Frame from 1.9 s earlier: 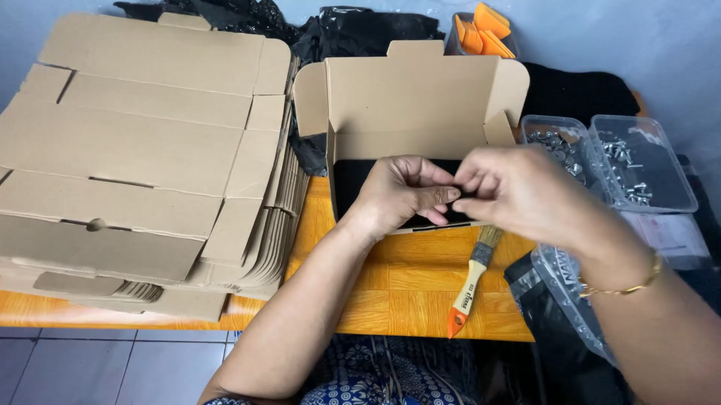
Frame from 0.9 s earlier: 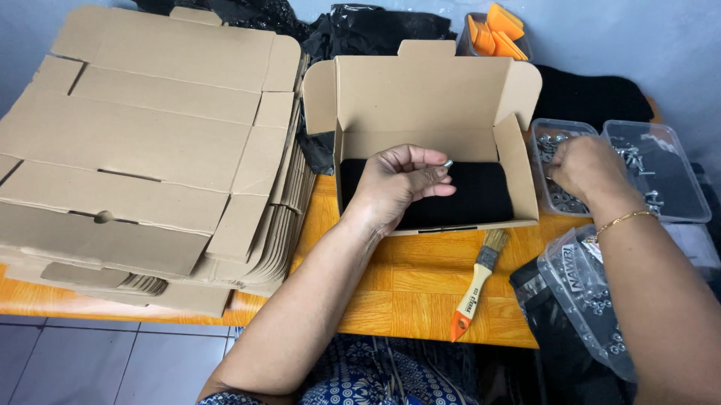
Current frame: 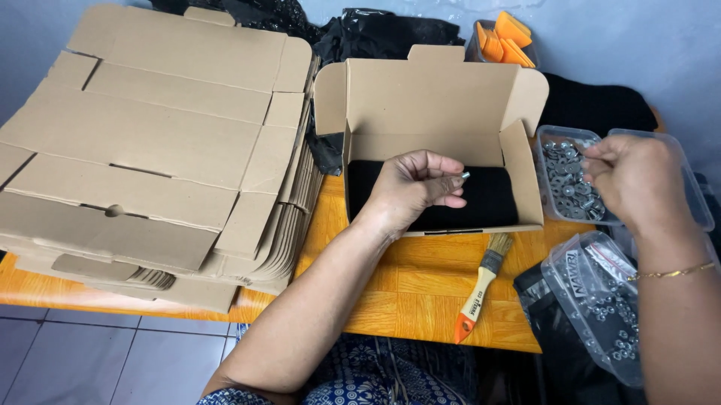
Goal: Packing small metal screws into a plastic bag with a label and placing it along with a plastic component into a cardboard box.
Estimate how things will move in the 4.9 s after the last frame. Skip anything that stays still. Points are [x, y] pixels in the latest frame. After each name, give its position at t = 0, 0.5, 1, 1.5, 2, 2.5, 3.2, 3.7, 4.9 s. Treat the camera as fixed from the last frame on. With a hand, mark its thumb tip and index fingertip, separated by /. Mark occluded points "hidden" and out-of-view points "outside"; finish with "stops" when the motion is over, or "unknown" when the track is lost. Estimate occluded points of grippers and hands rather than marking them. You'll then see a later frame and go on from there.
flat metal washer: [580, 147] [471, 172] [466, 174] [471, 179] [467, 187] [464, 186] [468, 183] [460, 175] [461, 175]
left hand: [461, 184]/[461, 171] [463, 185]/[460, 169] [462, 182]/[459, 170] [467, 184]/[471, 171] [465, 188]/[466, 168] [464, 181]/[467, 158] [466, 183]/[470, 177] [458, 173]/[463, 166] [459, 173]/[463, 168]
right hand: [590, 167]/[585, 158] [473, 170]/[473, 160] [469, 179]/[469, 174] [467, 192]/[476, 171] [464, 193]/[465, 178] [472, 187]/[473, 180] [557, 244]/[549, 229] [599, 316]/[588, 303] [614, 327]/[614, 311]

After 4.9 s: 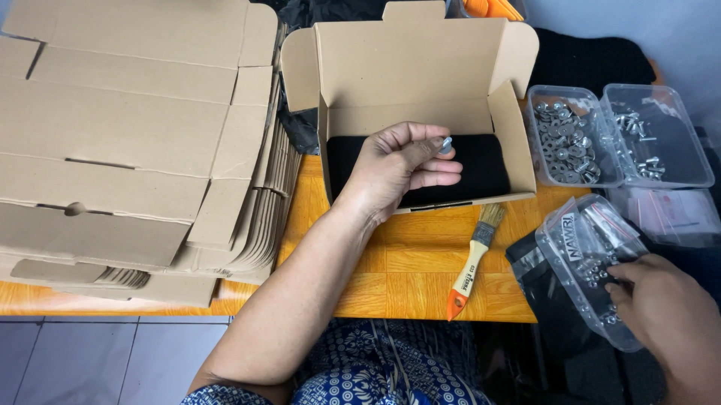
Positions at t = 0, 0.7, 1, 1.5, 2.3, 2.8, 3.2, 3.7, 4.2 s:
small silver screw: [446, 144] [447, 143] [448, 144] [457, 153] [455, 156] stops
flat metal washer: [445, 144] [446, 145] [446, 145] [453, 154] [452, 156] [454, 159] stops
small metal nut: hidden hidden hidden [524, 183] [457, 156] [459, 157] stops
left hand: [443, 143]/[447, 136] [440, 146]/[447, 135] [442, 146]/[448, 135] [448, 152]/[457, 142] [453, 151]/[459, 148] [455, 154]/[457, 151] [452, 151]/[456, 149] [452, 156]/[459, 154] [453, 157]/[458, 155]
right hand: [611, 291]/[611, 274] [618, 286]/[615, 271] [612, 287]/[619, 282] [529, 200]/[524, 179] [461, 162]/[459, 154] [459, 165]/[460, 154] [458, 158]/[475, 165] [456, 167]/[454, 158] [467, 171]/[455, 158]

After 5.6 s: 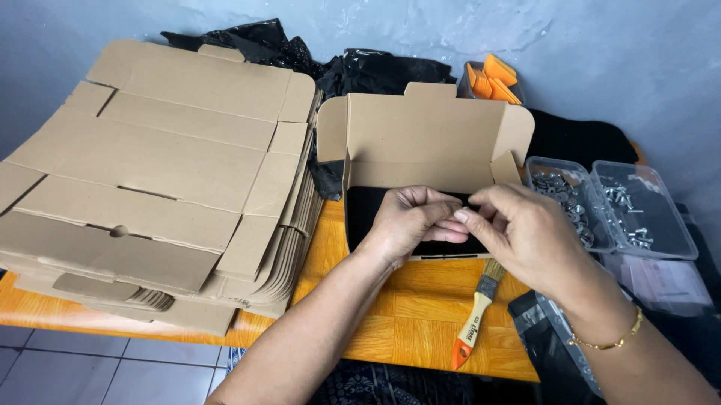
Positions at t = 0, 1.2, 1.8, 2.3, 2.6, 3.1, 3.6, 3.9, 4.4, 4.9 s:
small metal nut: hidden hidden [463, 214] hidden hidden hidden [452, 209] [452, 208] [452, 208] [455, 202]
left hand: [457, 209]/[463, 206] [459, 211]/[465, 211] [454, 209]/[462, 207] [454, 203]/[459, 206] [454, 203]/[458, 205] [448, 196]/[454, 204] [445, 200]/[451, 201] [445, 197]/[450, 199] [446, 198]/[449, 200] [448, 198]/[457, 193]
right hand: [468, 211]/[471, 207] [464, 212]/[484, 226] [470, 218]/[466, 211] [457, 220]/[469, 220] [458, 213]/[475, 229] [453, 210]/[465, 215] [452, 216]/[453, 201] [454, 206]/[456, 206] [449, 216]/[449, 203] [458, 204]/[463, 213]

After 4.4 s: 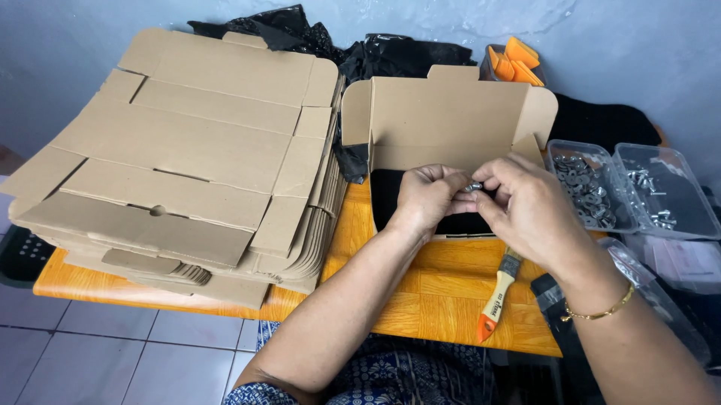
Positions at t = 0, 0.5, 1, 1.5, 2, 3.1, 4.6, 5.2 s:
small silver screw: [474, 186] [479, 178] [480, 179] [481, 180] [482, 181] [490, 179] [487, 182] hidden
flat metal washer: [471, 186] [477, 178] [478, 179] [480, 180] [481, 181] [487, 179] hidden hidden
small metal nut: [478, 186] [481, 179] [482, 180] [483, 181] [484, 182] [493, 179] hidden hidden
right hand: [474, 194]/[475, 181] [485, 181]/[489, 190] [485, 182]/[495, 191] [487, 188]/[482, 178] [489, 189]/[486, 180] [493, 190]/[493, 172] [491, 182]/[501, 192] [489, 187]/[493, 180]

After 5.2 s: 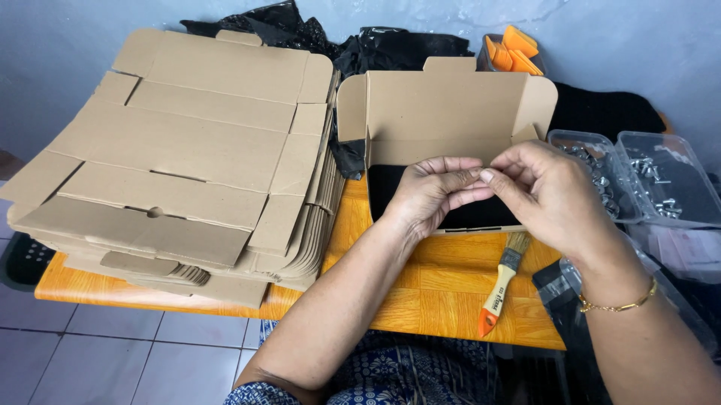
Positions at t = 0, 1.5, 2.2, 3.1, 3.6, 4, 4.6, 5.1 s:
small silver screw: hidden [484, 175] [468, 197] [463, 195] [463, 195] [463, 195] [463, 195] hidden
small clear zip bag: hidden hidden hidden hidden hidden hidden [661, 246] [710, 245]
left hand: [477, 173]/[479, 165] [477, 174]/[477, 167] [456, 158]/[458, 150] [460, 163]/[464, 156] [461, 163]/[462, 160] [460, 165]/[462, 162] [464, 166]/[466, 165] [469, 170]/[470, 168]
right hand: [487, 180]/[491, 173] [489, 179]/[491, 185] [474, 194]/[469, 193] [453, 181]/[452, 178] [529, 190]/[525, 182] [693, 224]/[698, 230] [662, 240]/[686, 257] [711, 217]/[716, 228]

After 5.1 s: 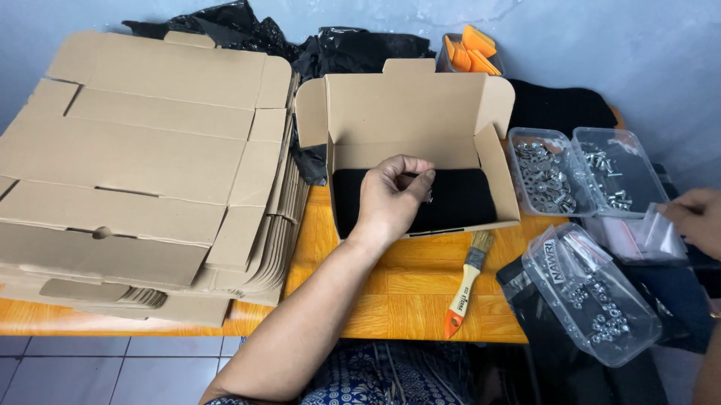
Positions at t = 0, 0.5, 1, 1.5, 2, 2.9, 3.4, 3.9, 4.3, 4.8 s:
small clear zip bag: [660, 231] [583, 206] [467, 199] [471, 193] [460, 184] [464, 190] [448, 188] [454, 183] [449, 182] [451, 188]
left hand: [433, 172]/[433, 170] [449, 174]/[445, 169] [454, 195]/[460, 191] [441, 178]/[445, 179] [466, 194]/[455, 187] [457, 195]/[452, 201] [453, 199]/[446, 178] [447, 181]/[449, 187] [439, 180]/[450, 182] [449, 208]/[454, 191]
right hand: [661, 205]/[665, 215] [611, 189]/[598, 189] [499, 184]/[488, 166] [493, 202]/[484, 194] [453, 201]/[454, 214] [473, 184]/[466, 182] [464, 195]/[465, 185] [450, 204]/[451, 193] [447, 200]/[451, 185] [446, 198]/[453, 186]

